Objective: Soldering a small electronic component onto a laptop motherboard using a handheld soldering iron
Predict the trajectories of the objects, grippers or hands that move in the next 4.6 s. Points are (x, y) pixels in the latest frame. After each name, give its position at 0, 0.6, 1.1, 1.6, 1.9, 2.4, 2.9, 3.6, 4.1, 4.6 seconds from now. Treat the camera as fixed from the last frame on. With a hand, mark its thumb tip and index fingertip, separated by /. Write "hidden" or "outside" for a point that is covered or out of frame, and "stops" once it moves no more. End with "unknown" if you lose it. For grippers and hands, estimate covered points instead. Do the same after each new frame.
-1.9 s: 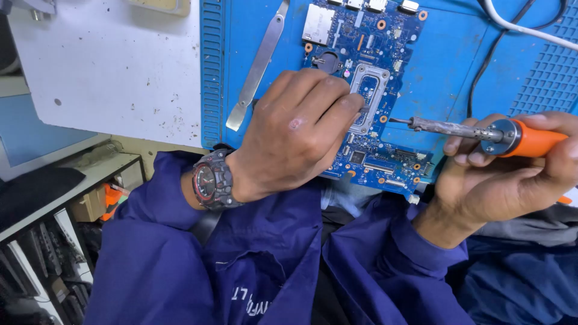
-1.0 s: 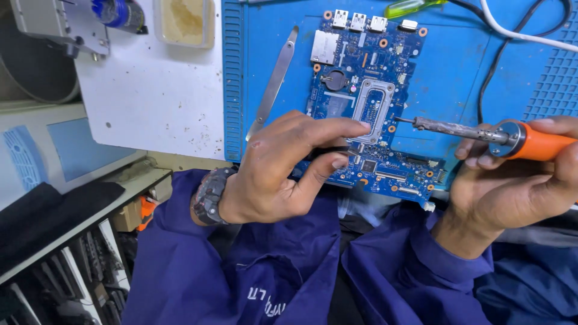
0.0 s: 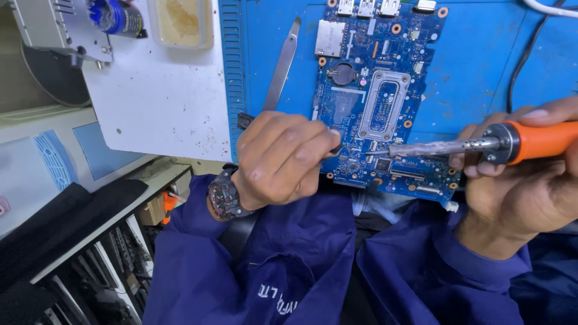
orange-handled soldering iron: (501, 144) (479, 127) (484, 124) (463, 125) (459, 125) (454, 127) (453, 126) (482, 118) (482, 116) (448, 183)
narrow black laptop speaker module: (291, 135) (290, 140) (320, 167) (296, 161) (294, 159) (292, 161) (292, 162) (291, 182) (265, 187) (266, 186)
left hand: (322, 138)/(336, 139) (307, 135)/(327, 138) (330, 167)/(333, 163) (335, 161)/(329, 167) (333, 161)/(328, 167) (334, 163)/(327, 168) (334, 165)/(327, 169) (331, 192)/(328, 181) (313, 203)/(289, 200) (301, 193)/(296, 186)
right hand: outside/(528, 125) (561, 108)/(506, 103) (558, 108)/(512, 103) (535, 88)/(485, 102) (526, 90)/(482, 100) (519, 90)/(477, 101) (520, 89)/(475, 99) (561, 98)/(506, 92) (566, 83)/(504, 90) (528, 167)/(476, 162)

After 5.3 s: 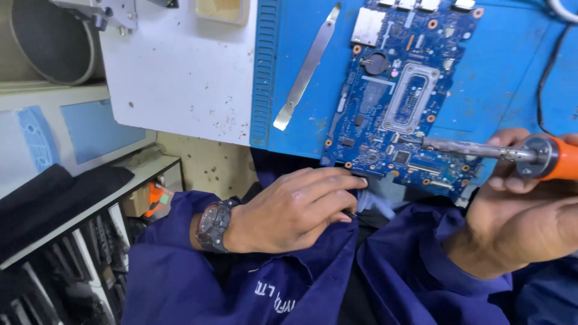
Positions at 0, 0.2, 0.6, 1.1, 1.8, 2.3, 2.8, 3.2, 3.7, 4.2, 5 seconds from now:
orange-handled soldering iron: (536, 156) (520, 161) (509, 183) (423, 168) (415, 171) stops
narrow black laptop speaker module: (344, 211) (348, 217) (338, 210) (282, 184) stops
left hand: (348, 215)/(354, 206) (350, 220)/(350, 214) (350, 218)/(348, 213) (312, 200)/(307, 193) (314, 193)/(309, 188) stops
right hand: outside/(558, 143) outside/(555, 151) outside/(549, 175) (485, 141)/(447, 148) (475, 156)/(443, 151) (471, 156)/(440, 149) (472, 159)/(438, 149) (468, 160)/(436, 150) (467, 160)/(435, 150) (466, 159)/(434, 149) (468, 163)/(438, 151)

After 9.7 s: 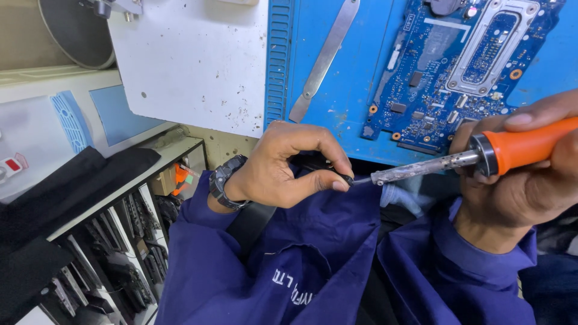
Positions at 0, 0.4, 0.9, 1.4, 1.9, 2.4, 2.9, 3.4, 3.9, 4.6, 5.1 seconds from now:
orange-handled soldering iron: (484, 155) (485, 156) (484, 153) (485, 153) (486, 155) (487, 155) (491, 157) (488, 157) (487, 157) (486, 152) (497, 151)

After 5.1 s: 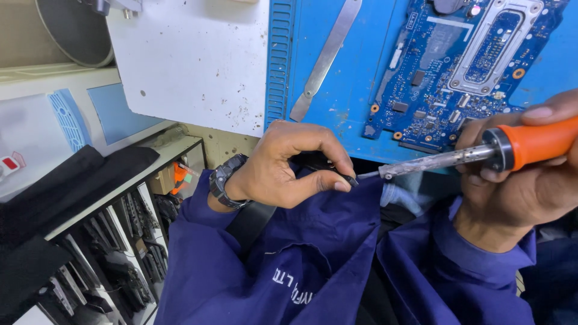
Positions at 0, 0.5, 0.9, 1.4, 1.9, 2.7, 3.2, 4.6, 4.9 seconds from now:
orange-handled soldering iron: (499, 150) (533, 147) (542, 148) (545, 145) (535, 141) (522, 137) (502, 138) (494, 139) (491, 141)
narrow black laptop speaker module: (319, 164) (317, 155) (308, 157) (321, 153) (350, 179) (342, 170) stops
left hand: (354, 182)/(348, 174) (348, 167)/(350, 156) (347, 158)/(349, 162) (335, 152)/(338, 126) (338, 152)/(350, 130) (334, 140)/(340, 129) (330, 132)/(330, 124) (329, 138)/(330, 129) (328, 138)/(329, 127)
right hand: outside/(529, 123) outside/(564, 117) outside/(575, 118) outside/(573, 116) outside/(561, 113) outside/(549, 112) outside/(527, 116) (573, 158)/(523, 119) (570, 161)/(522, 116)

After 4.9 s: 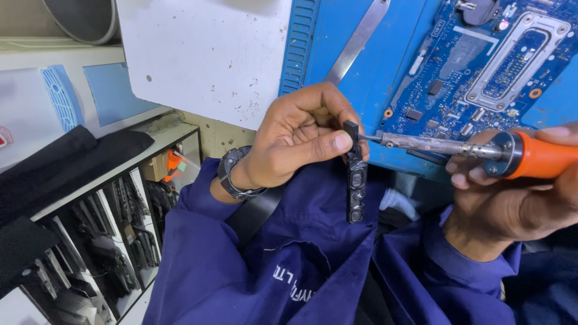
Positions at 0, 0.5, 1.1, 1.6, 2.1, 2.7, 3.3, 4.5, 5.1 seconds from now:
orange-handled soldering iron: (504, 154) (498, 156) (507, 155) (512, 152) (509, 152) (512, 155) (513, 154) (511, 171) (499, 169)
left hand: (347, 140)/(349, 129) (347, 139)/(348, 129) (349, 146)/(350, 136) (350, 147)/(349, 138) (350, 146)/(349, 138) (349, 147)/(348, 138) (352, 151)/(350, 143) (348, 173)/(348, 169) (345, 177)/(347, 175)
right hand: outside/(536, 133) (577, 181)/(534, 135) outside/(536, 133) outside/(540, 134) outside/(541, 130) outside/(540, 138) outside/(541, 135) outside/(546, 144) outside/(535, 142)

